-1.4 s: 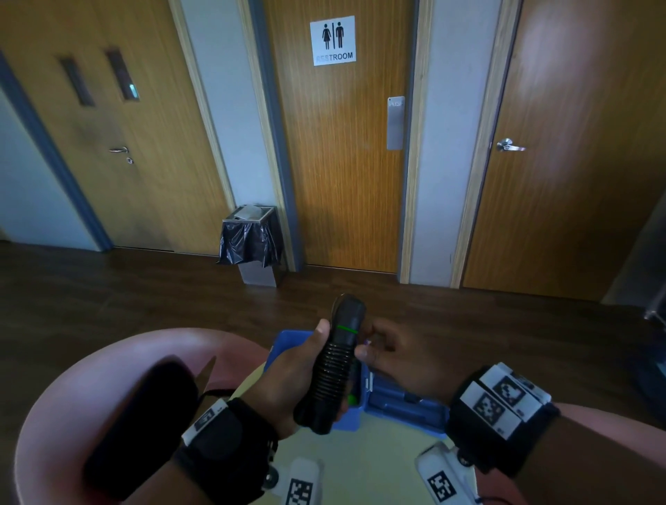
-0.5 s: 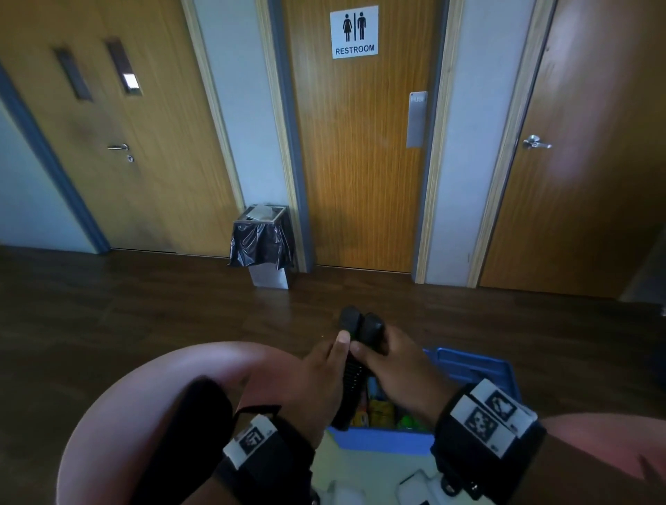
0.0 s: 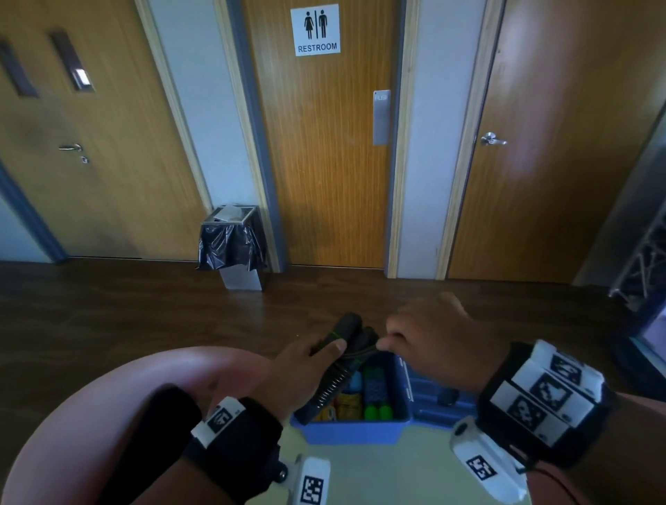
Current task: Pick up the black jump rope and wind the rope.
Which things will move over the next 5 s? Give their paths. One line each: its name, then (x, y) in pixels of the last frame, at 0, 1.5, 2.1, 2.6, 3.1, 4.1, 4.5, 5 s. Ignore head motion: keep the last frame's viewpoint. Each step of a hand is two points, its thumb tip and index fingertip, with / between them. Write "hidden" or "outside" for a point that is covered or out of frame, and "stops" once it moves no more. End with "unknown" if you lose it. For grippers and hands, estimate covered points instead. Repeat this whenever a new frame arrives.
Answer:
black jump rope: (336, 369) (466, 398) (438, 391) (415, 383) (412, 365) (410, 353) (382, 352) (305, 327)
left hand: (345, 341)/(344, 357) (464, 351)/(481, 374) (410, 336)/(452, 370) (392, 334)/(432, 371) (383, 331)/(407, 356) (410, 334)/(420, 336) (393, 340)/(397, 341) (316, 317)/(315, 317)
right hand: (374, 335)/(407, 347) (484, 377)/(480, 411) outside/(430, 352) (441, 493)/(415, 347) (443, 409)/(420, 391) (457, 372)/(425, 382) (415, 414)/(414, 412) (347, 367)/(354, 392)

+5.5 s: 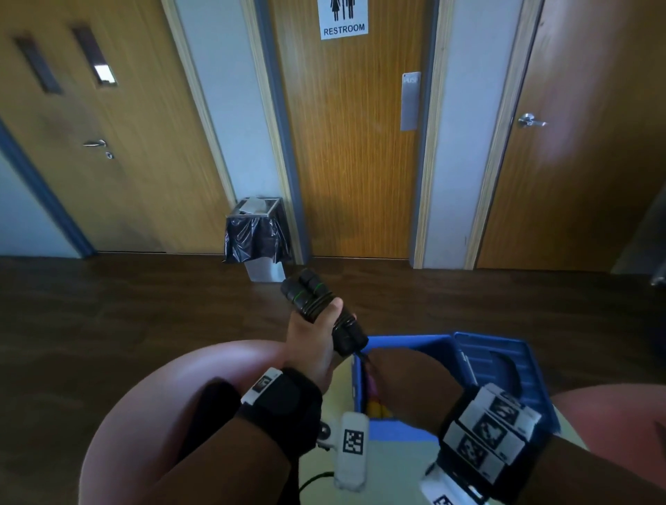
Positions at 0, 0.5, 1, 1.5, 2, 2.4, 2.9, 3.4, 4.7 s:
black jump rope: (324, 311) (323, 317) (319, 325) (301, 307) (320, 313) (323, 330) (342, 367) (492, 386) (572, 358)
left hand: (339, 301)/(332, 301) (343, 332)/(327, 309) (334, 342)/(328, 313) (325, 313)/(321, 297) (333, 348)/(343, 290) (336, 355)/(350, 307) (353, 302)/(399, 361) (485, 313)/(534, 369) (577, 406)/(556, 348)
right hand: (375, 379)/(377, 380) (362, 381)/(364, 381) (349, 365)/(351, 373) (314, 327)/(325, 348) (368, 376)/(347, 376) (359, 399)/(343, 392) (342, 383)/(357, 382) (503, 366)/(515, 359) (568, 370)/(568, 366)

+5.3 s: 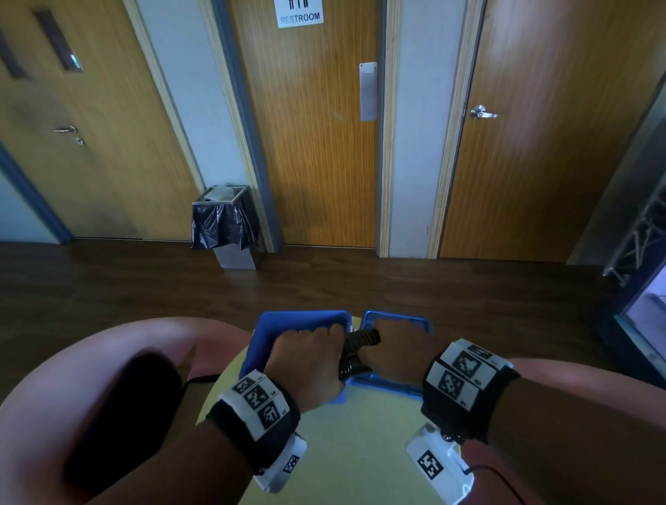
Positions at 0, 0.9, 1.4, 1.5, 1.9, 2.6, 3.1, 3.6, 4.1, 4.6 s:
black jump rope: (356, 348) (336, 371) (258, 341) (233, 338) (139, 273) (105, 272) (104, 260) (98, 251) (89, 249) (104, 256)
left hand: (351, 363)/(336, 343) (350, 394)/(360, 355) (275, 370)/(282, 321) (252, 366)/(262, 316) (169, 284)/(133, 249) (97, 281)/(148, 263) (105, 267)/(134, 253) (96, 255)/(120, 246) (95, 251)/(124, 245) (98, 258)/(147, 250)
right hand: (361, 351)/(375, 358) (338, 368)/(331, 323) (264, 363)/(253, 321) (236, 352)/(234, 312) (172, 284)/(165, 304) (149, 272)/(123, 264) (141, 259)/(145, 232) (135, 254)/(141, 224) (127, 253)/(120, 231) (132, 271)/(116, 261)

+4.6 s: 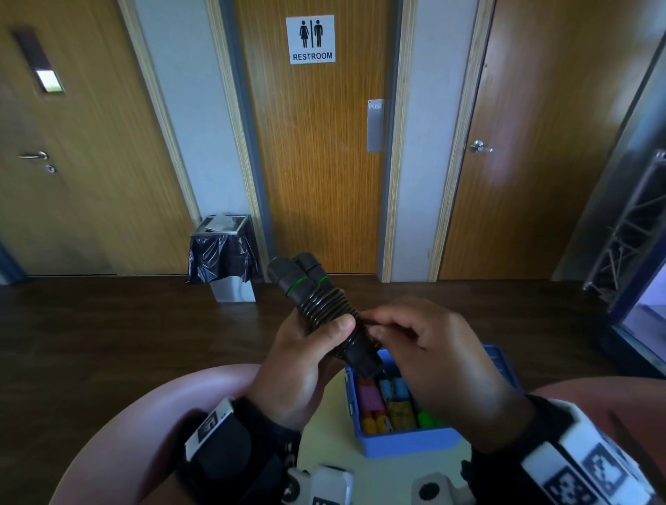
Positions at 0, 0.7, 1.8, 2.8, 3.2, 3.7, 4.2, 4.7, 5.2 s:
black jump rope: (327, 311) (330, 311) (348, 313) (558, 319) (577, 326) (581, 330) (593, 321) (593, 323) (598, 329)
left hand: (350, 317)/(348, 300) (353, 318)/(355, 313) (378, 334)/(378, 313) (603, 342)/(556, 314) (621, 337)/(574, 321) (627, 358)/(583, 322) (620, 340)/(592, 308) (620, 348)/(585, 308) (633, 369)/(598, 320)
right hand: (372, 328)/(354, 317) (360, 329)/(370, 333) (376, 322)/(394, 350) (583, 330)/(550, 332) (605, 328)/(573, 332) (602, 346)/(566, 345) (611, 333)/(595, 345) (607, 336)/(599, 363) (619, 333)/(622, 380)

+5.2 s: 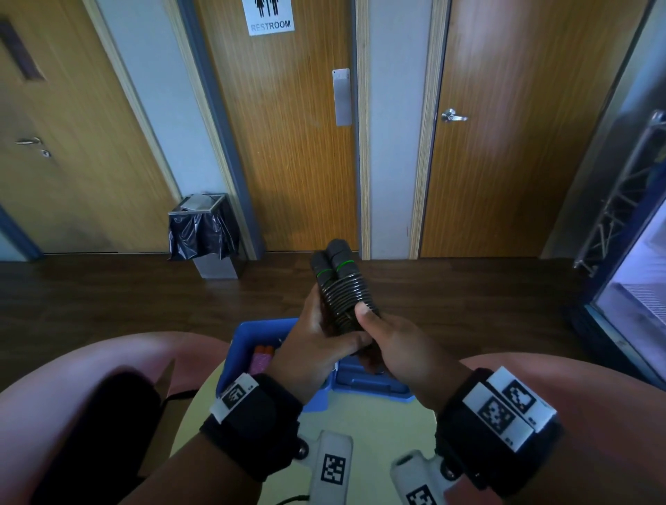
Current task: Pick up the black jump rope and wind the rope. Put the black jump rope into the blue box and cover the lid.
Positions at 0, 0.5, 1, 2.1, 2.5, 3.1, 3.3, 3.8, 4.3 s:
black jump rope: (346, 296) (376, 341) (372, 323) (322, 350) (263, 343) (282, 394) (288, 409) (302, 445) (302, 445)
left hand: (369, 334)/(358, 288) (376, 376)/(381, 313) (365, 344)/(358, 289) (318, 369)/(328, 378) (260, 354)/(259, 359) unknown
right hand: (359, 300)/(355, 344) (363, 278)/(350, 298) (373, 279)/(369, 285) (325, 309)/(323, 308) (274, 325)/(274, 326) unknown

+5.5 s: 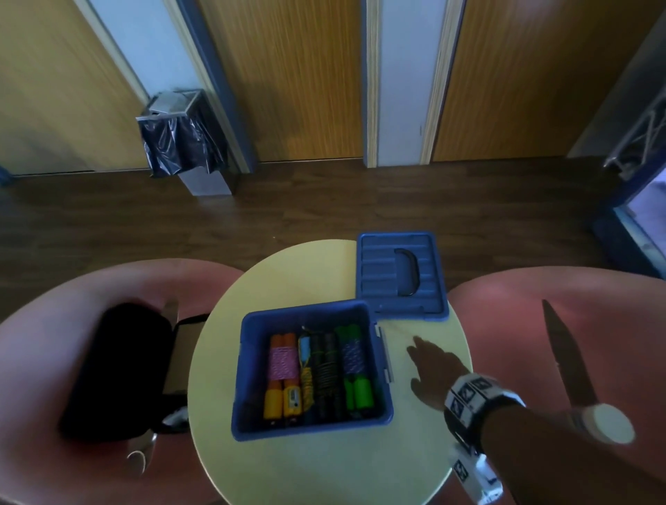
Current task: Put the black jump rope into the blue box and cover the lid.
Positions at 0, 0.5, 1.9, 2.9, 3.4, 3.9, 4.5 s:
blue lid with black handle: (401, 275) (401, 275) hidden hidden hidden hidden (308, 366)

